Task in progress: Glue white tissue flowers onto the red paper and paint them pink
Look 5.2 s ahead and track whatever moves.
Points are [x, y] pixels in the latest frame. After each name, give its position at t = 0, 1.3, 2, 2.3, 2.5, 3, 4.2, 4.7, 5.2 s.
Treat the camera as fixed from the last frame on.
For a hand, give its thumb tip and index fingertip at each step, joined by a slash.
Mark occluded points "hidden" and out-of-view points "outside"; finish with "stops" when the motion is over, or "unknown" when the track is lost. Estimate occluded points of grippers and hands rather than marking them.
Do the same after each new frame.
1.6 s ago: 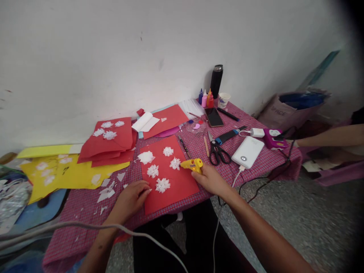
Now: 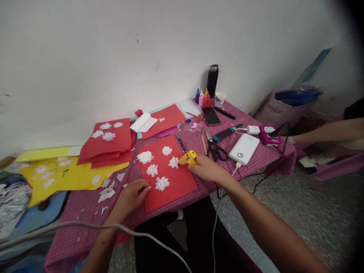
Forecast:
yellow hot glue gun: [189, 158] [206, 162] [193, 161] [188, 160] [187, 160] [188, 160] [215, 165] [217, 165] [224, 168]
left hand: [149, 188]/[150, 189] [153, 179]/[153, 181] [152, 184]/[153, 185] [152, 185]/[153, 186] [151, 186]/[153, 187] [151, 186]/[153, 187] [165, 174]/[164, 175] [173, 163]/[173, 166] [179, 162]/[180, 164]
right hand: [190, 167]/[191, 170] [202, 170]/[202, 178] [192, 170]/[189, 171] [190, 169]/[190, 172] [189, 170]/[190, 173] [189, 169]/[189, 172] [212, 172]/[207, 177] [213, 172]/[209, 173] [218, 173]/[214, 173]

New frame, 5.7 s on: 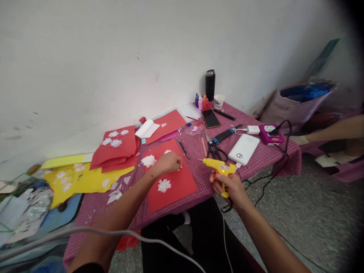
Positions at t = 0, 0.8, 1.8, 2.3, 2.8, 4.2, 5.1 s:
left hand: [178, 166]/[180, 168] [172, 163]/[178, 161] [179, 166]/[179, 169] [175, 165]/[178, 162] [170, 172]/[178, 169] [174, 175]/[180, 168] [176, 177]/[181, 169]

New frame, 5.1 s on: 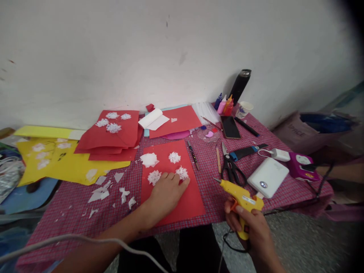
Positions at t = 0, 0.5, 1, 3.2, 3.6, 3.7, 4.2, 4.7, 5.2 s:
yellow hot glue gun: [244, 199] [243, 200] [244, 200] [231, 190] [237, 196] [238, 196] [225, 179] stops
left hand: [179, 188]/[187, 180] [180, 188]/[189, 179] [177, 187]/[188, 178] [196, 262]/[184, 260] [194, 265]/[185, 264] [193, 266]/[187, 265] outside/[185, 269] [187, 272]/[186, 266] [189, 267]/[184, 262]
right hand: [236, 205]/[229, 203] [236, 205]/[229, 203] [235, 205]/[228, 206] [222, 194]/[220, 199] [227, 200]/[225, 205] [227, 198]/[225, 201] [216, 183]/[217, 180] [213, 183]/[212, 183] [213, 184]/[210, 185]

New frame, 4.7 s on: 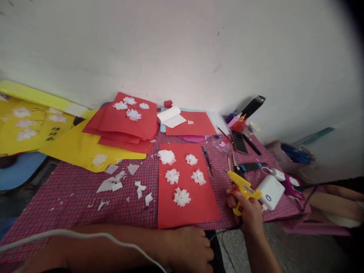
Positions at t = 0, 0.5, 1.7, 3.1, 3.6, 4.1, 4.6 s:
yellow hot glue gun: [245, 189] [245, 190] [244, 193] [238, 196] stops
left hand: outside/[201, 268] [204, 269]/[199, 265] [167, 244]/[177, 232] [166, 257]/[178, 244] [131, 189]/[138, 181] [130, 185]/[132, 187] [127, 188]/[129, 191]
right hand: [235, 191]/[231, 190] [236, 191]/[230, 192] [236, 198]/[233, 198] [226, 199]/[224, 196] stops

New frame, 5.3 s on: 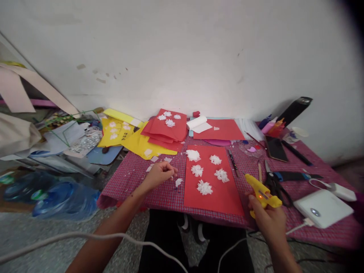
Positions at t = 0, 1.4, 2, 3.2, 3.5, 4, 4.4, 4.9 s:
yellow hot glue gun: [262, 194] [262, 194] [236, 174] [210, 166] stops
small white tissue scrap: [175, 171] [185, 166] [198, 152] [198, 155] stops
left hand: [173, 171]/[172, 174] [184, 169]/[184, 171] [198, 151]/[198, 152] [199, 155]/[198, 157] stops
right hand: [248, 195]/[248, 194] [249, 195]/[248, 194] [230, 178]/[230, 185] [206, 170]/[205, 174] [207, 169]/[207, 173] [208, 170]/[204, 170] stops

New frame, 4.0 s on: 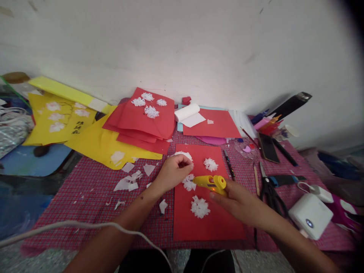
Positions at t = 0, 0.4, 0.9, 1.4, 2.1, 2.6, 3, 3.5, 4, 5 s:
yellow hot glue gun: [212, 183] [211, 182] [210, 182] [211, 182] [213, 182] [213, 182] [219, 184] [212, 184] [248, 204] [249, 211]
small white tissue scrap: [192, 164] [193, 167] [194, 166] [193, 165] [194, 166] [193, 166] [191, 170] [191, 171] [193, 176] [193, 178]
left hand: [193, 166]/[192, 168] [194, 169]/[193, 170] [194, 168]/[193, 169] [194, 167]/[195, 165] [193, 167]/[194, 168] [192, 168]/[193, 170] [188, 173]/[190, 176] [188, 173]/[190, 177] [189, 176]/[192, 180] [190, 177]/[191, 182]
right hand: [209, 192]/[202, 190] [209, 191]/[202, 188] [208, 192]/[201, 190] [208, 191]/[199, 187] [210, 192]/[202, 188] [210, 191]/[202, 186] [216, 192]/[207, 190] [209, 194]/[201, 188] [243, 212]/[237, 223] [245, 217]/[236, 227]

